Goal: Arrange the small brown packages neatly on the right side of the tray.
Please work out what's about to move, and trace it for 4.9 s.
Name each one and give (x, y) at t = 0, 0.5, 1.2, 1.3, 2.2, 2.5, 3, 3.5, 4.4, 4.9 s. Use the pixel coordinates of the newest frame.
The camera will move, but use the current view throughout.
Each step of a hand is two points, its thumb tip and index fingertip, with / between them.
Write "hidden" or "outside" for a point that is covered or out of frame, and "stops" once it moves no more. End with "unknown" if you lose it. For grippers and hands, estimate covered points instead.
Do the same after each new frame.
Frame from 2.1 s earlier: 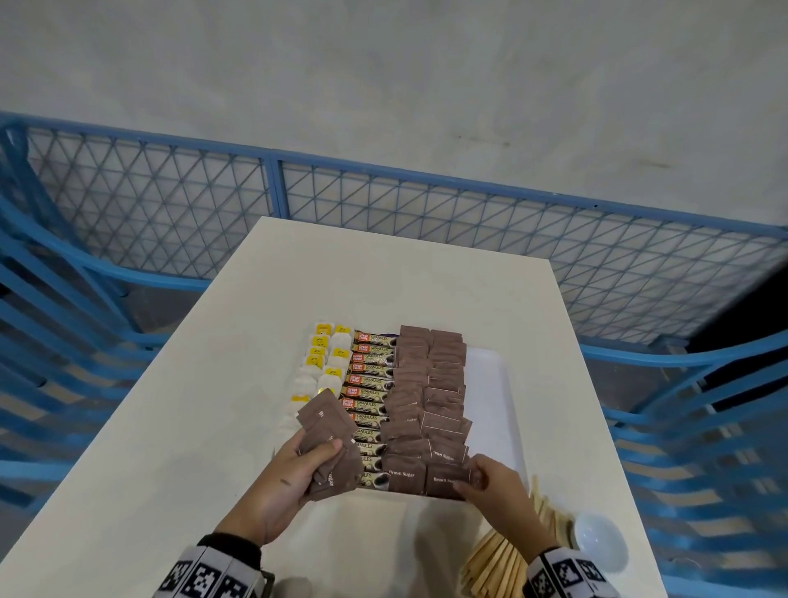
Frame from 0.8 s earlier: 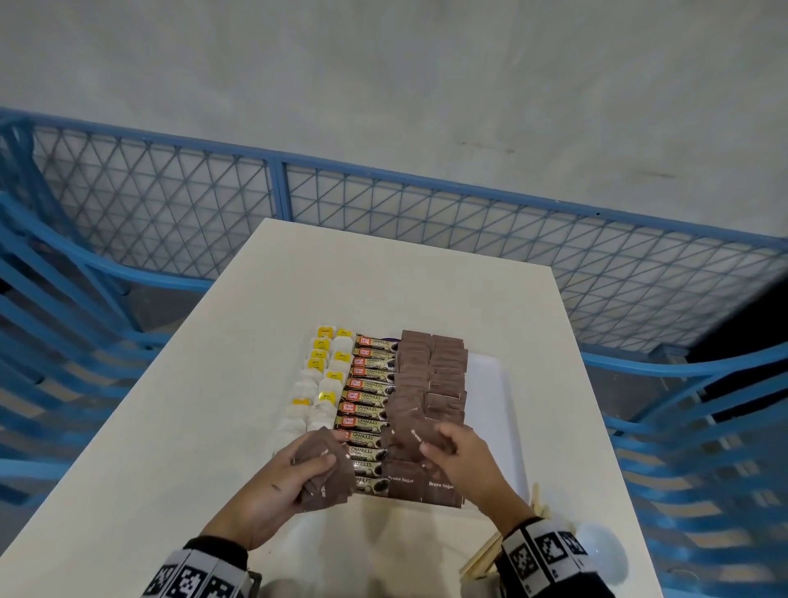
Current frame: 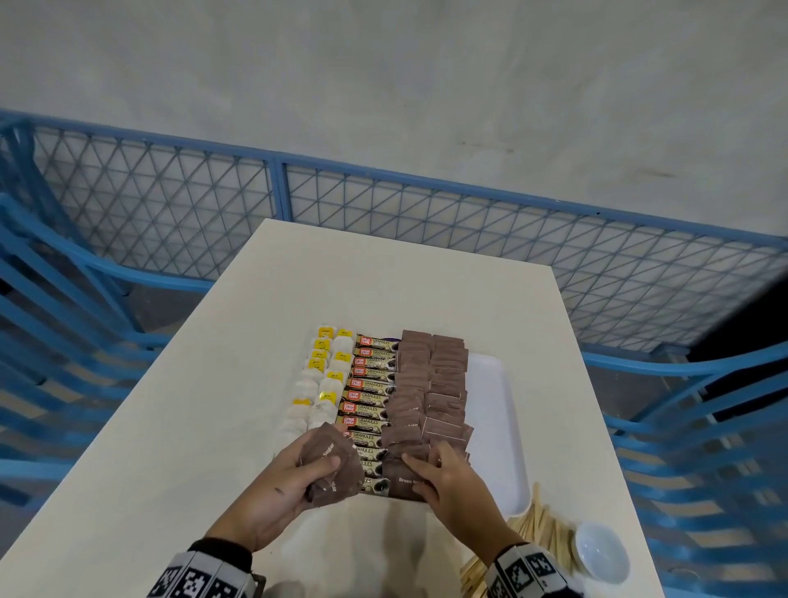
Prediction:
stack of brown sugar packets: (331, 466) (345, 484) (351, 484) (350, 481) (355, 467) (348, 463) (345, 458) (356, 460) (408, 465) (416, 482)
brown sugar packet: hidden (359, 455) (451, 481) (450, 486) (446, 491) (444, 493) (444, 493) hidden hidden hidden
brown sugar packet: hidden hidden hidden hidden (381, 453) (400, 445) (416, 468) (410, 480) hidden hidden
brown sugar packet: hidden hidden hidden hidden hidden hidden hidden hidden (451, 459) (444, 482)
left hand: (343, 463)/(352, 441) (378, 478)/(374, 449) (360, 490)/(368, 454) (366, 487)/(367, 450) (368, 455)/(372, 438) (351, 463)/(360, 433) (350, 461)/(354, 436) (362, 462)/(367, 442) (396, 461)/(391, 454) (405, 477)/(409, 466)
right hand: (411, 496)/(401, 460) (364, 463)/(367, 450) (458, 489)/(464, 482) (457, 493)/(469, 489) (376, 464)/(388, 461) (407, 451)/(410, 451) (421, 457)/(421, 452) (406, 434)/(403, 439) (459, 460)/(457, 455) (445, 477)/(439, 464)

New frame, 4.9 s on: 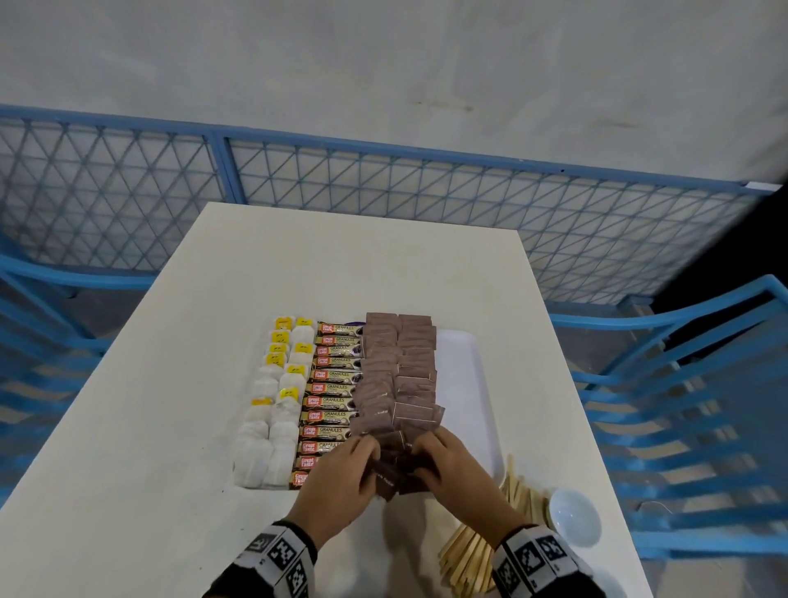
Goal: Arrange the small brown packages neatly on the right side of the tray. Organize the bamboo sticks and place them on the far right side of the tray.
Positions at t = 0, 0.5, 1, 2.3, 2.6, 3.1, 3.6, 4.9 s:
large bundle of bamboo sticks: (486, 536) (486, 536) (486, 536) (486, 536) (486, 536) (486, 536) (515, 546) (518, 542)
left hand: (376, 468)/(379, 457) (387, 503)/(381, 485) (387, 507)/(386, 465) (395, 464)/(375, 405) (375, 457)/(349, 446) (385, 463)/(394, 444) (479, 535)/(477, 514) (530, 515)/(501, 510)
right hand: (417, 463)/(411, 451) (409, 485)/(412, 463) (419, 472)/(412, 443) (437, 397)/(450, 385) (430, 446)/(442, 424) (452, 468)/(449, 448) (509, 535)/(521, 515) (500, 534)/(480, 526)

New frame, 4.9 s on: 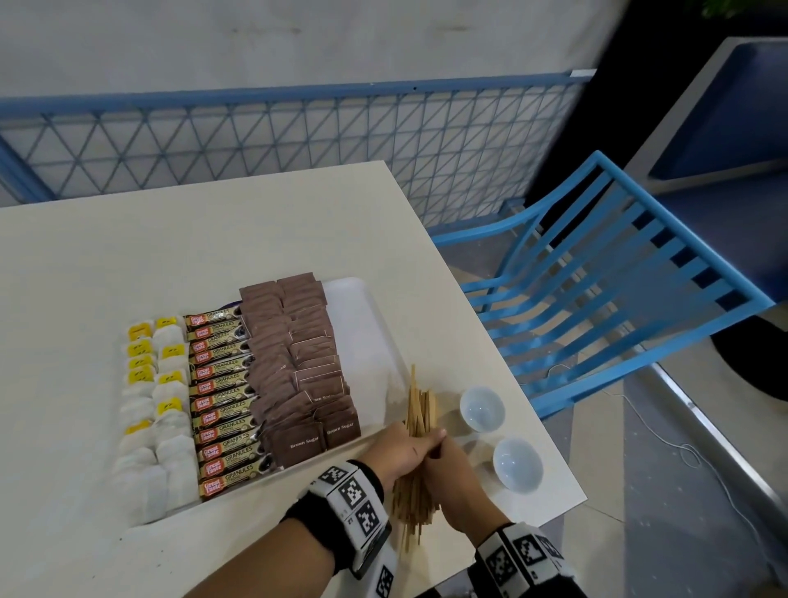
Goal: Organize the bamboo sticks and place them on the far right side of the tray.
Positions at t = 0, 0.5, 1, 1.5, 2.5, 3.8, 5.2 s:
large bundle of bamboo sticks: (417, 459) (399, 452) (354, 394) (389, 394) (353, 410) (258, 457) (246, 386)
small bunch of bamboo sticks: hidden (427, 498) (427, 498) (427, 498) (427, 498) (431, 471) hidden
left hand: (444, 423)/(424, 428) (417, 412)/(413, 419) (368, 360)/(369, 367) (416, 382)/(408, 379) (389, 406)/(390, 397) (304, 402)/(299, 408) (300, 340)/(299, 347)
right hand: (423, 451)/(403, 452) (403, 443)/(391, 442) (418, 402)/(408, 405) (409, 378)/(368, 395) (330, 384)/(331, 348) (421, 452)/(427, 458) (304, 441)/(309, 381)

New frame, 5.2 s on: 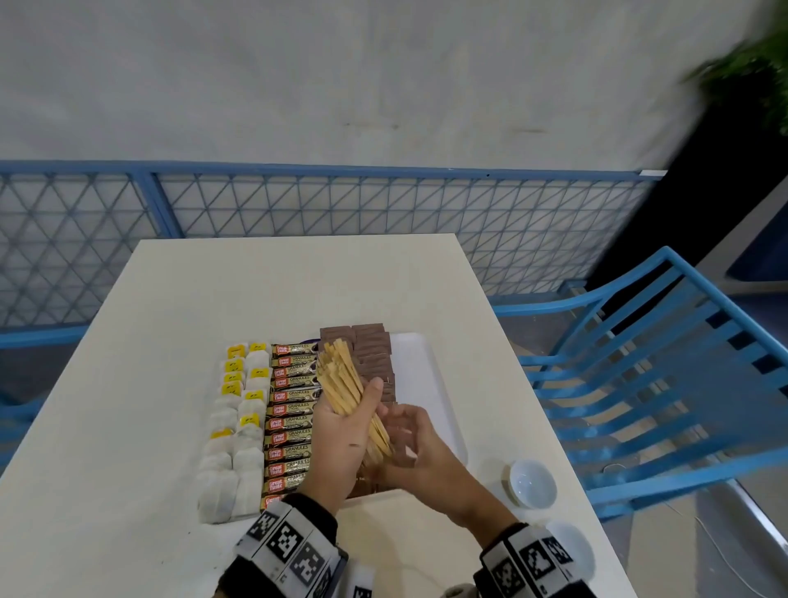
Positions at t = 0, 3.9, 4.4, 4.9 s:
large bundle of bamboo sticks: (355, 404) hidden hidden (421, 414)

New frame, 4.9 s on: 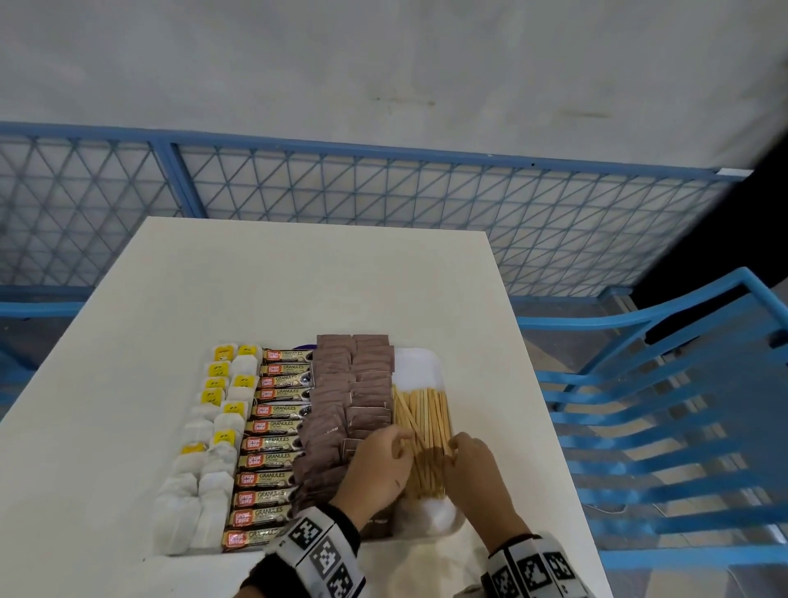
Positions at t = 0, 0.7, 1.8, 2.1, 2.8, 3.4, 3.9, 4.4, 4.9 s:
large bundle of bamboo sticks: (422, 440) (345, 308) stops
white tray of packets: (313, 438) (316, 435) (277, 363) (270, 334) (263, 303) stops
small white cup: hidden (542, 559) hidden hidden hidden hidden (539, 562) (539, 560) (441, 438)
small white cup: hidden hidden hidden hidden hidden hidden outside outside (518, 446)
left hand: (412, 443)/(421, 428) (194, 548)/(209, 531) (132, 441)/(140, 427) (132, 397)/(137, 381) (136, 362)/(140, 345) (283, 401)/(298, 387) (525, 576)/(544, 520) (558, 593)/(568, 518) (456, 458)/(452, 401)
right hand: (447, 445)/(449, 441) (399, 534)/(435, 465) (385, 438)/(383, 409) (365, 392)/(375, 367) (355, 364)/(365, 334) (399, 441)/(383, 429) outside outside/(578, 587) (499, 471)/(516, 418)

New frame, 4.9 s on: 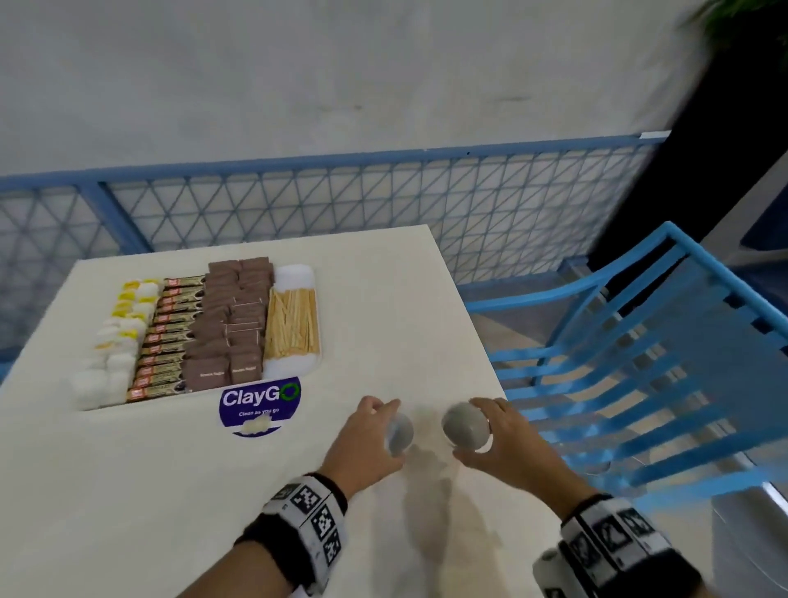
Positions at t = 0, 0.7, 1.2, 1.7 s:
small white cup: (398, 433) (343, 333) (335, 323) (340, 321)
small white cup: (465, 427) (352, 296) (335, 284) (335, 285)
left hand: (410, 450)/(402, 395) (349, 345)/(327, 305) (344, 335)/(317, 299) (348, 337)/(322, 299)
right hand: (450, 455)/(463, 401) (345, 316)/(358, 286) (330, 302)/(342, 269) (331, 303)/(343, 265)

